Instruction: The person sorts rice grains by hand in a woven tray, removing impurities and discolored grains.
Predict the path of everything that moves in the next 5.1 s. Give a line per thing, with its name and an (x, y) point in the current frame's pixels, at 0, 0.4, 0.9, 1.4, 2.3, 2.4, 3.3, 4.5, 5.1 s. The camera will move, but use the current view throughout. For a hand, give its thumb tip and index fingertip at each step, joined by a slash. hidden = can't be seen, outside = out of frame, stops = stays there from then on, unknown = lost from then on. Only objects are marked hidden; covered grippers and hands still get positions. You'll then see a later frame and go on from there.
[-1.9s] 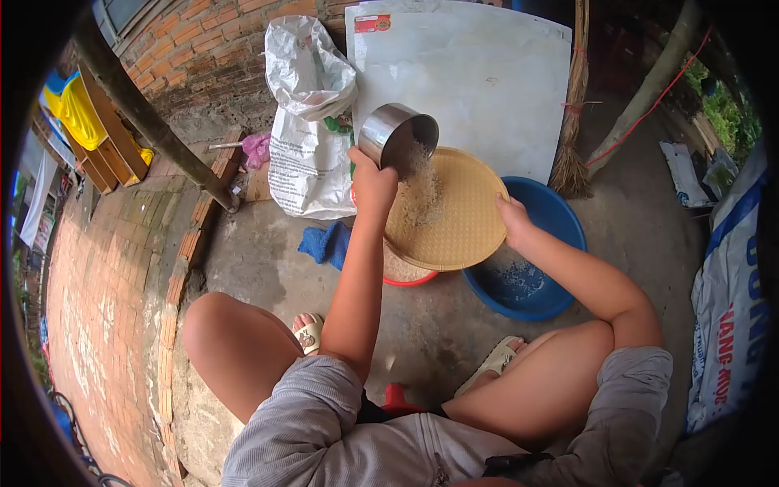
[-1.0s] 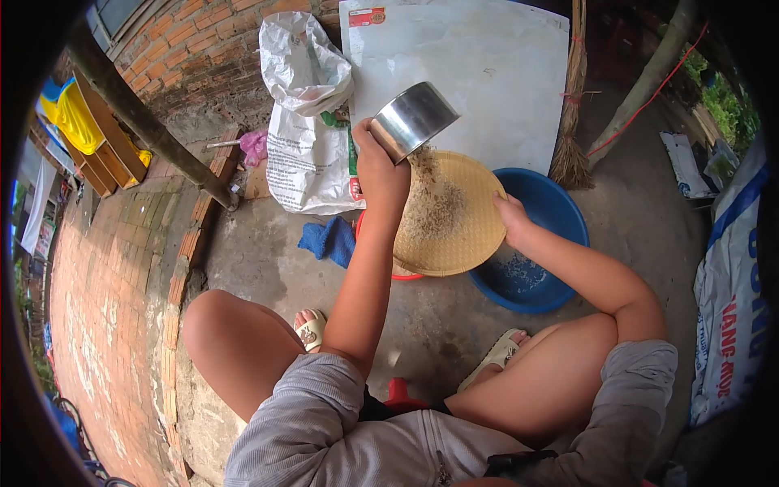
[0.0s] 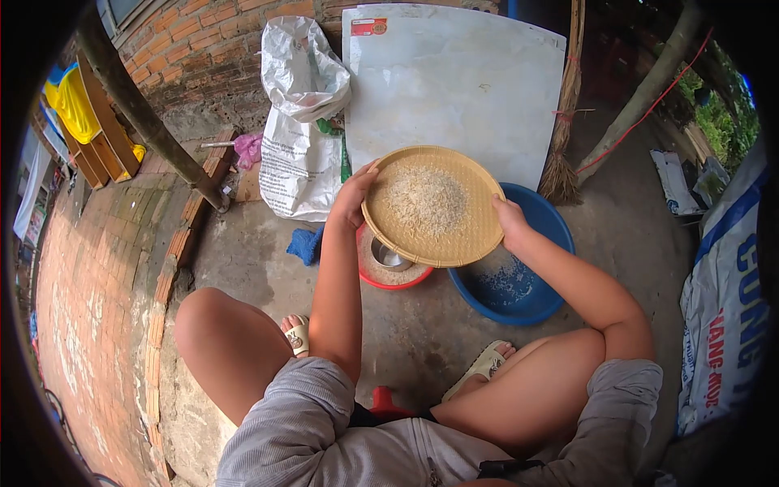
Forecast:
round woven bamboo tray: (433, 206) (466, 210) (475, 202) (430, 109) (343, 109) (342, 109) (364, 129) (389, 145) (410, 150)
left hand: (375, 168)/(387, 163) (409, 193)/(409, 179) (413, 160)/(405, 160) (197, 257)/(203, 257) (260, 325)/(265, 323) (258, 328)/(264, 326) (255, 391)/(263, 388) (325, 115)/(337, 114) (330, 114)/(341, 117)
right hand: (494, 193)/(483, 197) (517, 184)/(505, 189) (526, 180)/(517, 182) (503, 98)/(490, 101) (434, 66)/(421, 73) (433, 68)/(420, 74) (463, 100)/(448, 103) (481, 113)/(470, 117) (477, 130)/(467, 137)

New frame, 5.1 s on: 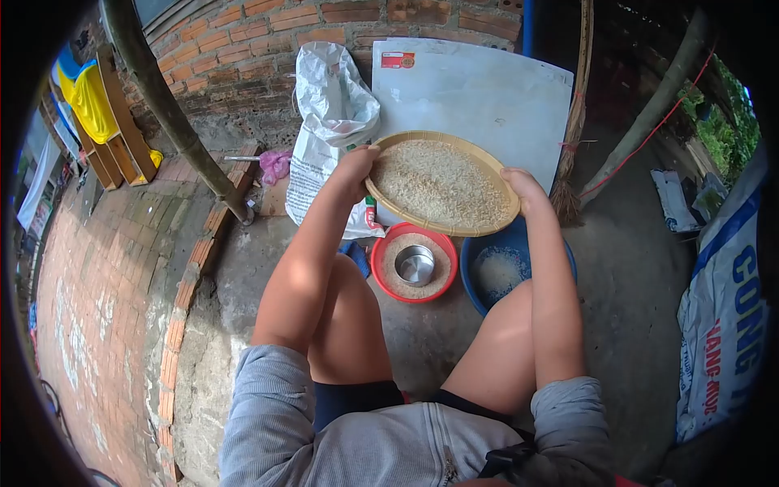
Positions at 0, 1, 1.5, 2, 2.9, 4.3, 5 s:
round woven bamboo tray: (442, 184) (447, 176) (422, 181) (437, 175) (442, 175) (435, 228) (419, 229)
left hand: (377, 150)/(384, 152) (376, 144)/(383, 141) (367, 152)/(376, 154) (372, 151)/(380, 148) (375, 145)/(383, 143) (387, 193)/(393, 194) (378, 191)/(384, 193)
right hand: (497, 169)/(488, 173) (503, 161)/(490, 162) (495, 165)/(483, 164) (506, 159)/(492, 159) (511, 161)/(497, 157) (497, 206)/(488, 212) (483, 211)/(477, 216)

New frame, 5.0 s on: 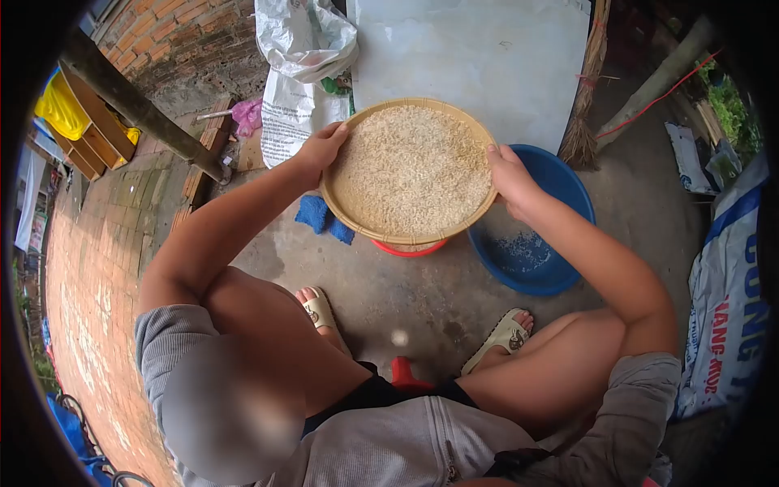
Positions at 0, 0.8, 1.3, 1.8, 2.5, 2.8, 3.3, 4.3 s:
round woven bamboo tray: (409, 170) (427, 169) (438, 167) (408, 161) (406, 156) (408, 154) (443, 155) (435, 160)
left hand: (351, 126)/(362, 128) (357, 131)/(362, 127) (363, 131)/(363, 126) (346, 127)/(352, 123) (344, 120)/(350, 116) (351, 120)/(358, 111) (363, 124)/(366, 112) (355, 133)/(357, 122)
right hand: (493, 147)/(484, 153) (505, 139)/(492, 147) (500, 144)/(491, 149) (490, 141)/(487, 142) (483, 141)/(481, 140) (495, 137)/(493, 140) (508, 135)/(502, 138) (502, 137)/(497, 140)

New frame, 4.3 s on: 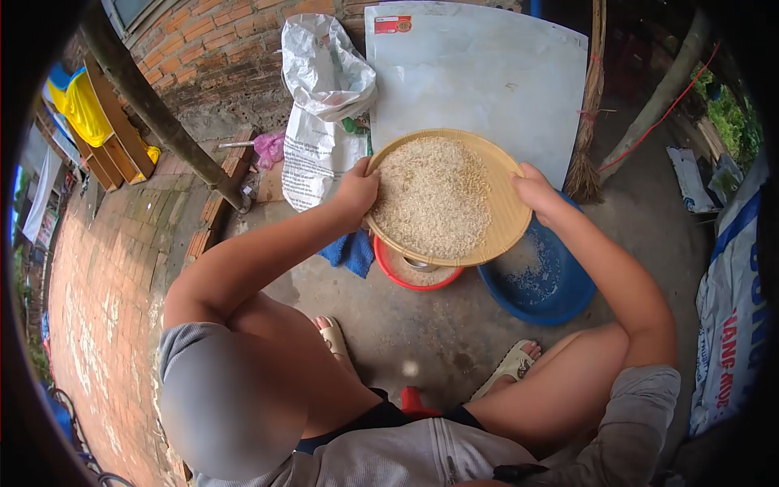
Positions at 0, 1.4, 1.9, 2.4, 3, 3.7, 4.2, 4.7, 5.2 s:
round woven bamboo tray: (448, 197) (458, 194) (441, 195) (445, 191) (426, 198) (434, 195) (437, 194) (402, 174) (403, 171)
blue plastic basin: (538, 262) (538, 262) (538, 262) (538, 262) (538, 262) (538, 262) (538, 262) (538, 254) (583, 259)
left hand: (376, 171)/(377, 161) (384, 165)/(387, 154) (384, 161)/(389, 152) (375, 161)/(379, 149) (371, 164)/(378, 155) (374, 163)/(378, 154) (370, 156)/(373, 144) (334, 150)/(338, 139) (328, 147)/(334, 134)
right hand: (507, 175)/(503, 178) (520, 174)/(512, 178) (513, 181)/(508, 185) (512, 172)/(506, 174) (502, 183)/(498, 183) (507, 178)/(500, 182) (514, 173)/(505, 175) (473, 282)/(494, 273) (547, 302)/(555, 296)

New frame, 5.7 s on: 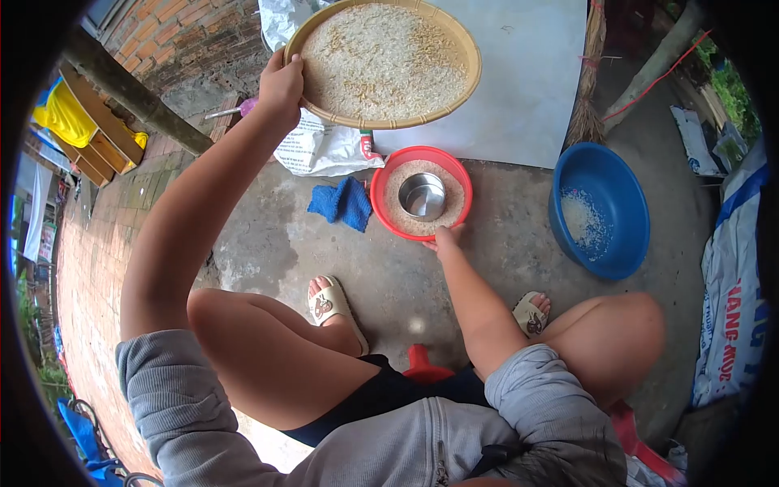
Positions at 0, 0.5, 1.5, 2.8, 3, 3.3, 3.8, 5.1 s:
round woven bamboo tray: (382, 61) (390, 160) (416, 232) stops
red plastic basin of rice: (421, 194) (488, 191) (515, 190) stops
left hand: (300, 56)/(298, 49) (336, 169)/(330, 159) (442, 224)/(445, 214) (444, 220)/(448, 211) (450, 239)/(454, 222) (445, 257)/(449, 252) (444, 225)/(448, 212) (433, 250)/(437, 246)
right hand: (438, 227)/(452, 218) (496, 231)/(508, 233) (471, 237)/(471, 234) (476, 220)/(468, 217) (482, 234)/(474, 229) (482, 233)/(472, 228) (455, 219)/(445, 218) (466, 222)/(459, 222)

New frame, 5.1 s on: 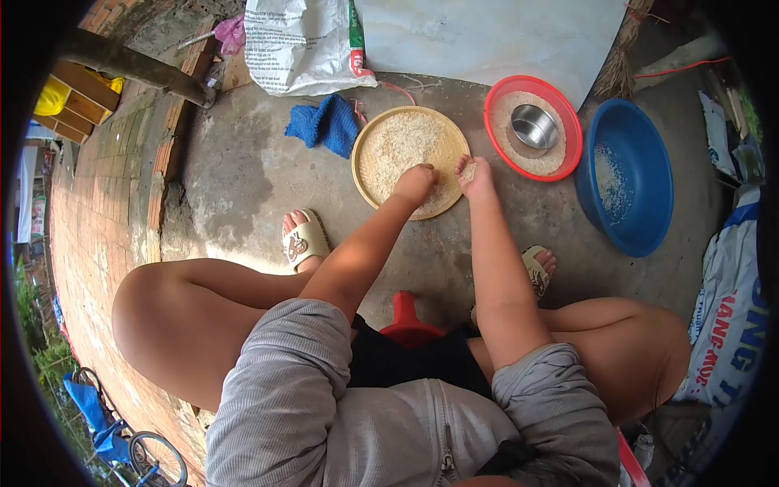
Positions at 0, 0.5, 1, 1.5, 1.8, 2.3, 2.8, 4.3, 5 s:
left hand: (430, 185)/(435, 180) (442, 152)/(438, 141) (442, 163)/(444, 159) (381, 143)/(380, 137) (396, 155)/(395, 146) (406, 170)/(406, 155) (422, 186)/(420, 179) (448, 170)/(448, 161) (454, 156)/(456, 152)
right hand: (472, 156)/(463, 155) (472, 145)/(467, 145) (460, 153)/(451, 154) (467, 160)/(470, 168) (463, 159)/(460, 163) (443, 155)/(439, 156) (444, 162)/(434, 165) (455, 158)/(443, 159) (471, 153)/(458, 149)

